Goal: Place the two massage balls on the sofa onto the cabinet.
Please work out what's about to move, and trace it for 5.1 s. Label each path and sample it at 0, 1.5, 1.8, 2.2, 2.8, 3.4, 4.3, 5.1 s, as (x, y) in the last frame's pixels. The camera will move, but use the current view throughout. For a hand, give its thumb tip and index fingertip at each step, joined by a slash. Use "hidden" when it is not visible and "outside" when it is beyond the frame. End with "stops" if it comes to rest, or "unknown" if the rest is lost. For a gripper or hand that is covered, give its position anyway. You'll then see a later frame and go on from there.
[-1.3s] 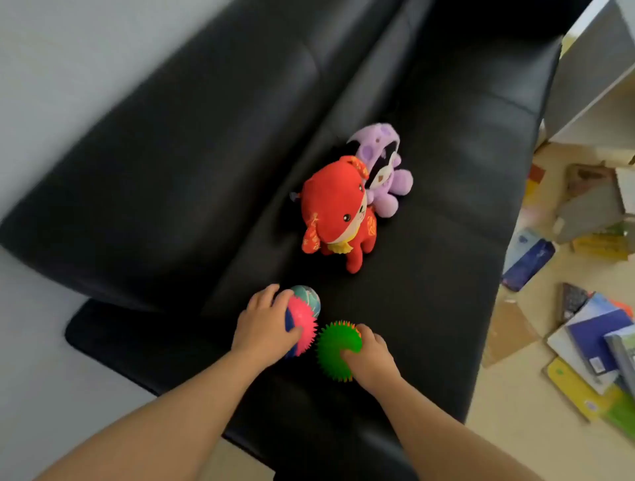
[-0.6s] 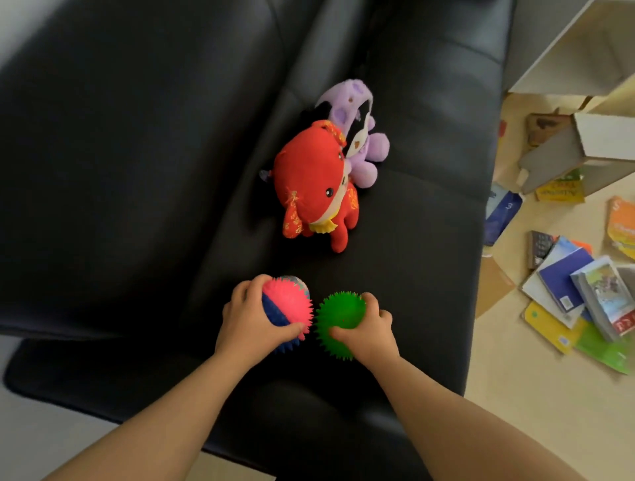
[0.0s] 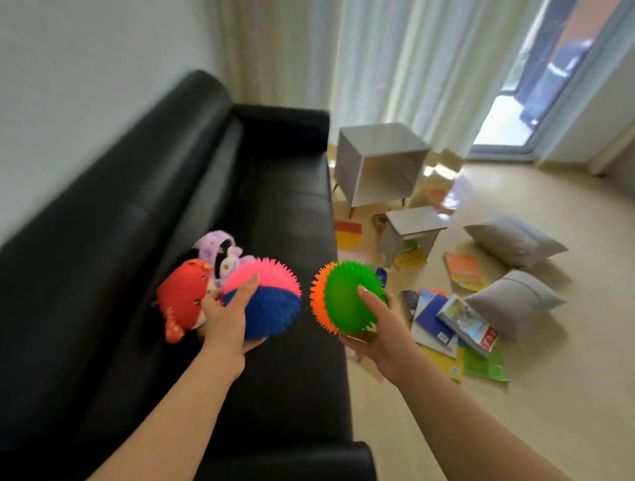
pink and blue spiky massage ball: (261, 299) outside outside outside outside outside outside outside
green and orange spiky massage ball: (347, 298) outside outside outside outside outside outside outside
left hand: (254, 276)/(233, 283) outside outside outside outside outside outside outside
right hand: (355, 290)/(361, 286) outside outside outside outside outside outside outside

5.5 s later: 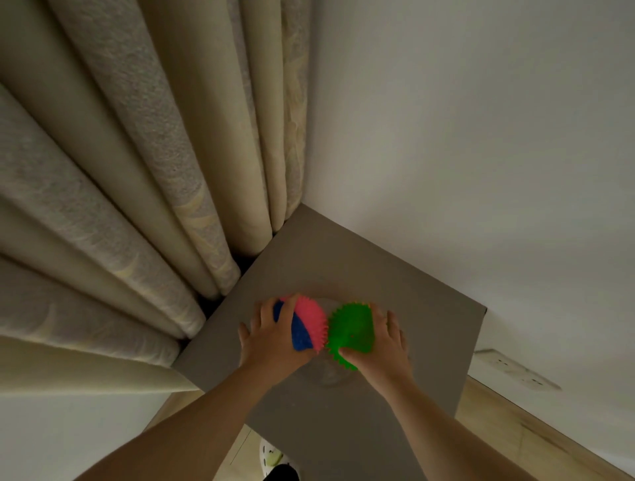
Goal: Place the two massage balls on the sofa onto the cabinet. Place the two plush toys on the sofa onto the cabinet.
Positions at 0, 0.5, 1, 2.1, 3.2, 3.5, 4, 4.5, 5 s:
pink and blue spiky massage ball: (302, 324) (302, 324) (293, 343) stops
green and orange spiky massage ball: (353, 334) (358, 335) (358, 353) stops
left hand: (319, 346)/(294, 287) (323, 353)/(300, 288) (289, 430)/(243, 375) unknown
right hand: (338, 343)/(376, 297) (361, 359)/(391, 308) (355, 421)/(357, 348) unknown

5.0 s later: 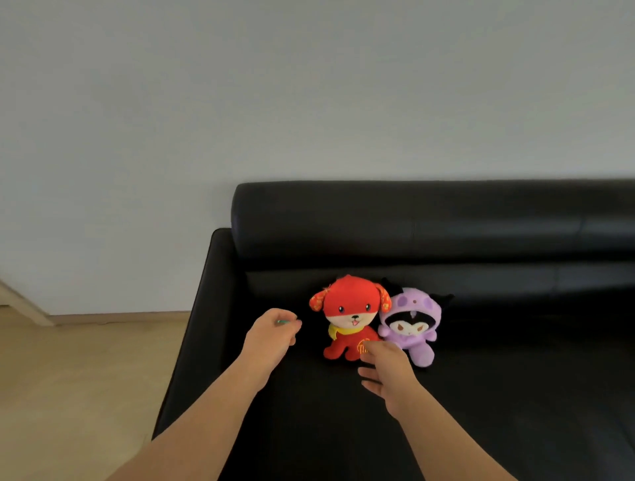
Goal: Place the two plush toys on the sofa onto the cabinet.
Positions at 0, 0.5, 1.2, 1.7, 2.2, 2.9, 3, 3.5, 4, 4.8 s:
red plush dog: (350, 315) (350, 315) (357, 319) (350, 324) (327, 309) hidden hidden hidden hidden hidden
purple plush toy with black ears: (411, 324) (411, 324) (405, 321) (404, 338) (399, 345) hidden hidden hidden hidden hidden
left hand: (298, 319)/(298, 312) (367, 298)/(353, 265) (362, 312)/(350, 284) (352, 313)/(345, 288) (325, 305)/(315, 267) unknown
right hand: (364, 344)/(366, 344) (384, 297)/(385, 301) (399, 305)/(405, 277) (402, 322)/(407, 303) (401, 322)/(427, 296) unknown

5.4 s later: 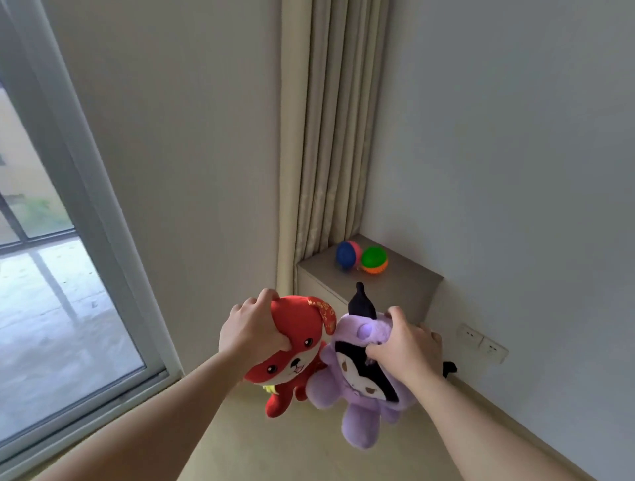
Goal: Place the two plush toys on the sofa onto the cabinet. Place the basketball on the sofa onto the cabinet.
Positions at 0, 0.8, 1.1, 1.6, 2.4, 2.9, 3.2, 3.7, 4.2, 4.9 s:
red plush dog: (293, 347) (351, 197) (365, 198) (373, 227) (372, 228) (370, 218) (367, 220) (367, 220) (367, 220) hidden
purple plush toy with black ears: (365, 374) (379, 215) (394, 214) (396, 246) (397, 248) (393, 238) (401, 239) (401, 239) (401, 239) hidden
left hand: (292, 338)/(278, 291) (349, 189)/(346, 171) (364, 189)/(366, 175) (372, 214)/(379, 207) (372, 214)/(386, 209) (374, 208)/(381, 196) (359, 197)/(361, 188) (315, 195)/(314, 193) (256, 244)/(255, 243) unknown
right hand: (369, 335)/(384, 307) (383, 197)/(393, 188) (397, 197)/(405, 189) (398, 230)/(404, 224) (400, 232)/(407, 220) (394, 219)/(403, 210) (378, 201)/(385, 190) (350, 198)/(351, 198) (307, 231)/(311, 232) unknown

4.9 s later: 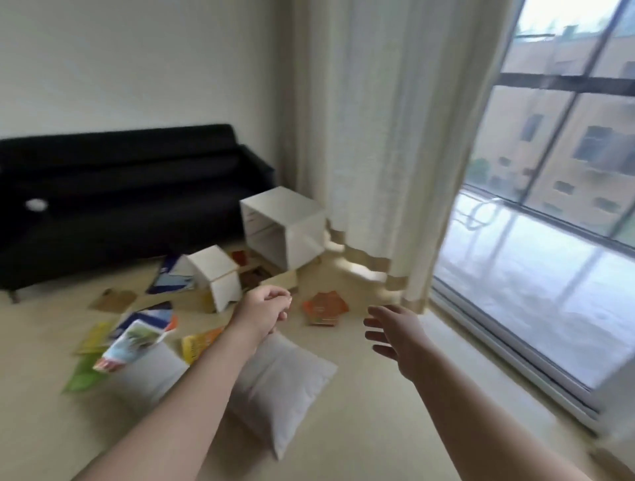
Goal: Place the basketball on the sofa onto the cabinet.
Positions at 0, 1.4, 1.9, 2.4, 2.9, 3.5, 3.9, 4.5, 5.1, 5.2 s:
small teal basketball: (37, 205) (37, 205) (37, 205) (37, 205) (37, 205) (38, 206) (39, 205) (26, 154) outside outside
left hand: (287, 298)/(293, 297) outside outside outside (12, 181)/(16, 183) (35, 204)/(36, 200) (36, 204)/(37, 200) (19, 153)/(21, 146) outside outside
right hand: (368, 309)/(365, 312) outside outside (18, 164)/(15, 163) (36, 171)/(38, 173) (54, 191)/(54, 193) (53, 192)/(52, 191) (28, 148)/(32, 156) outside outside

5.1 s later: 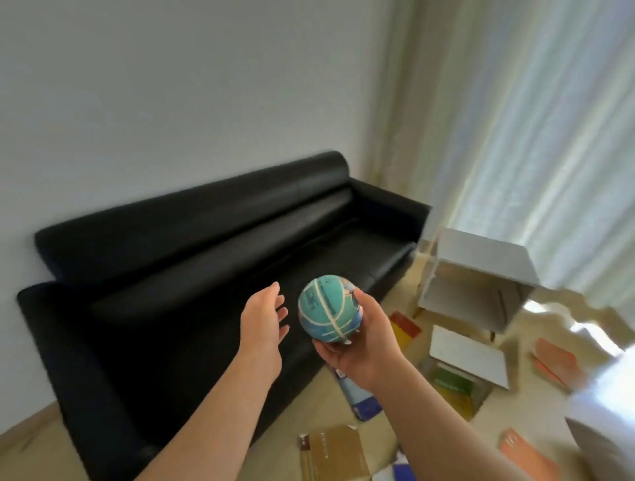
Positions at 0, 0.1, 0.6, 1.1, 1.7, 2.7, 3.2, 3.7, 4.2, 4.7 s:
small teal basketball: (330, 308) (383, 332) hidden hidden hidden hidden hidden outside outside outside
left hand: (278, 284)/(281, 284) (315, 309)/(318, 307) outside unknown
right hand: (344, 294)/(325, 307) (409, 321)/(369, 324) unknown

